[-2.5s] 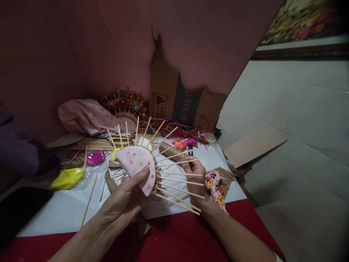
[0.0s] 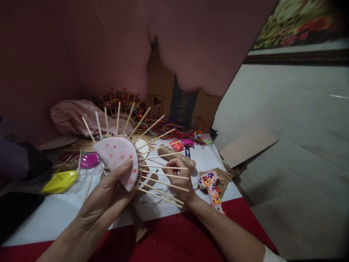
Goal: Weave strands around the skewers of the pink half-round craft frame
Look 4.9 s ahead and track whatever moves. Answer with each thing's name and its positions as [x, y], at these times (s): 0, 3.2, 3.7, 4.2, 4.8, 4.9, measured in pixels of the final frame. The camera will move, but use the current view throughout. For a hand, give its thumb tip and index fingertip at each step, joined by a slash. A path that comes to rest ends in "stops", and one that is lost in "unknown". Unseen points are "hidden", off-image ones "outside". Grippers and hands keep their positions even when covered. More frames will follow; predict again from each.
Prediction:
pink half-round craft frame with skewers: [119, 160] hidden outside [28, 98] [135, 157] [136, 161]
spool of jute twine: [176, 156] [176, 156] [157, 149] [158, 144] [159, 139] [159, 139]
left hand: [134, 166]/[134, 156] [12, 44]/[4, 19] outside [64, 103]/[63, 80] [146, 165]/[150, 162] [145, 168]/[148, 165]
right hand: [166, 166]/[168, 168] [159, 30]/[158, 40] [160, 153]/[164, 144] [154, 132]/[149, 126] [169, 154]/[170, 164] [170, 154]/[169, 164]

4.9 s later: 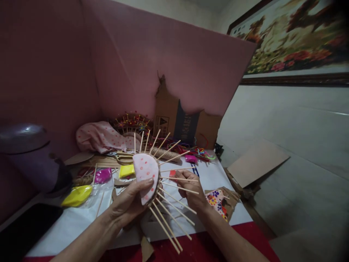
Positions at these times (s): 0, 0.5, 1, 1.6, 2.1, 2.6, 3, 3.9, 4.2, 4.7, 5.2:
pink half-round craft frame with skewers: [146, 176] [151, 185] [146, 185] [137, 178] [145, 188] [153, 206] [151, 204] [142, 192] [142, 191] [144, 194] [147, 202]
left hand: [154, 183]/[156, 180] [158, 193]/[162, 187] [155, 193]/[158, 189] [146, 185]/[149, 180] [150, 195]/[155, 188] [160, 210]/[166, 204] [162, 208]/[164, 197] [151, 196]/[152, 191] [151, 196]/[153, 191] [149, 203]/[153, 199] [152, 211]/[160, 204]
right hand: [176, 171]/[175, 181] [175, 180]/[175, 188] [178, 181]/[175, 186] [191, 180]/[189, 187] [180, 176]/[181, 183] [172, 182]/[172, 188] [173, 179]/[174, 186] [186, 177]/[185, 183] [190, 179]/[190, 184] [194, 172]/[196, 179] [176, 179]/[179, 183]

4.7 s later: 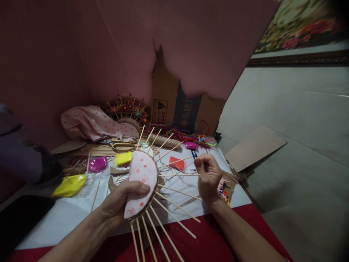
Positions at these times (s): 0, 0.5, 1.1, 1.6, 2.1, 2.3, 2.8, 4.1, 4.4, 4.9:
pink half-round craft frame with skewers: [142, 183] [145, 192] [152, 195] [151, 195] [150, 198] [149, 196] [148, 199] [152, 209] [152, 212] [149, 212]
left hand: [148, 192]/[152, 188] [151, 201]/[160, 194] [158, 212]/[164, 199] [155, 185]/[152, 182] [158, 194]/[160, 185] [156, 192]/[159, 181] [158, 195]/[157, 186] [161, 199]/[162, 190] [160, 190]/[159, 186] [157, 187]/[156, 181]
right hand: [197, 159]/[198, 166] [176, 166]/[179, 171] [172, 168]/[175, 174] [171, 169]/[174, 175] [174, 164]/[177, 171] [186, 156]/[187, 166] [202, 151]/[203, 161] [169, 174]/[170, 177] [169, 173]/[171, 177] [171, 173]/[172, 174]

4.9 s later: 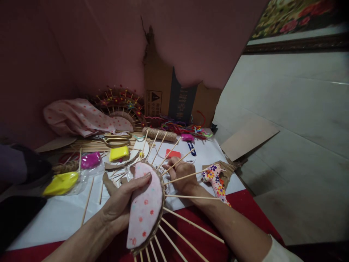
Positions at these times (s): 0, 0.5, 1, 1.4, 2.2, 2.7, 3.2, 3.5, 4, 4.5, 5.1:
pink half-round craft frame with skewers: [145, 205] [143, 206] [145, 207] [144, 205] [144, 207] [144, 214] [147, 215] stops
left hand: [152, 180]/[152, 174] [150, 179]/[152, 177] [152, 182]/[154, 179] [154, 184]/[154, 178] [159, 187]/[160, 177] [162, 197]/[163, 187] [161, 202]/[166, 191] [164, 194]/[168, 184] [159, 183]/[160, 186] [159, 183]/[159, 182] [161, 184]/[163, 178]
right hand: [166, 166]/[168, 167] [166, 165]/[168, 167] [167, 163]/[169, 167] [169, 158]/[172, 164] [187, 143]/[187, 150] [189, 144]/[192, 144] [168, 163]/[170, 163] [162, 175]/[158, 178] [165, 171]/[161, 172] [164, 167]/[161, 168] [170, 150]/[172, 153]

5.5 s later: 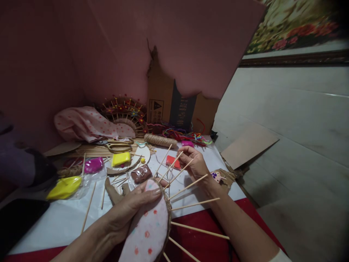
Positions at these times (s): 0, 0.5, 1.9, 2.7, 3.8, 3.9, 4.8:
pink half-round craft frame with skewers: [148, 223] [150, 224] [147, 225] [146, 212] [179, 161] [179, 160] [181, 166]
left hand: [162, 190]/[165, 184] [167, 192]/[168, 187] [163, 184]/[154, 185] [148, 173]/[146, 176] [162, 178]/[164, 183] [162, 177]/[165, 183] [164, 181]/[166, 186]
right hand: [178, 153]/[180, 152] [182, 149]/[185, 149] [160, 181]/[156, 183] [159, 181]/[155, 181] [171, 161]/[170, 161] [172, 161]/[169, 160] [174, 171]/[168, 166]

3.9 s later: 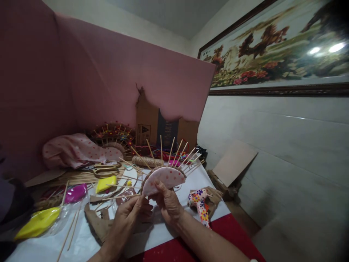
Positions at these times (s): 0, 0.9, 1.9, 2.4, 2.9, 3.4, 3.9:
pink half-round craft frame with skewers: [163, 180] [164, 185] [167, 184] [168, 183] [169, 181] [171, 179] [172, 179]
left hand: [147, 199]/[150, 206] [148, 202]/[151, 208] [147, 203]/[152, 215] [146, 202]/[149, 217] [146, 204]/[147, 220] [144, 206]/[145, 216] [142, 205]/[147, 210]
right hand: [156, 181]/[155, 181] [157, 191]/[153, 187] [153, 191]/[151, 190] [155, 189]/[151, 190] [154, 188]/[151, 191] [157, 185]/[155, 185] [157, 185]/[155, 185]

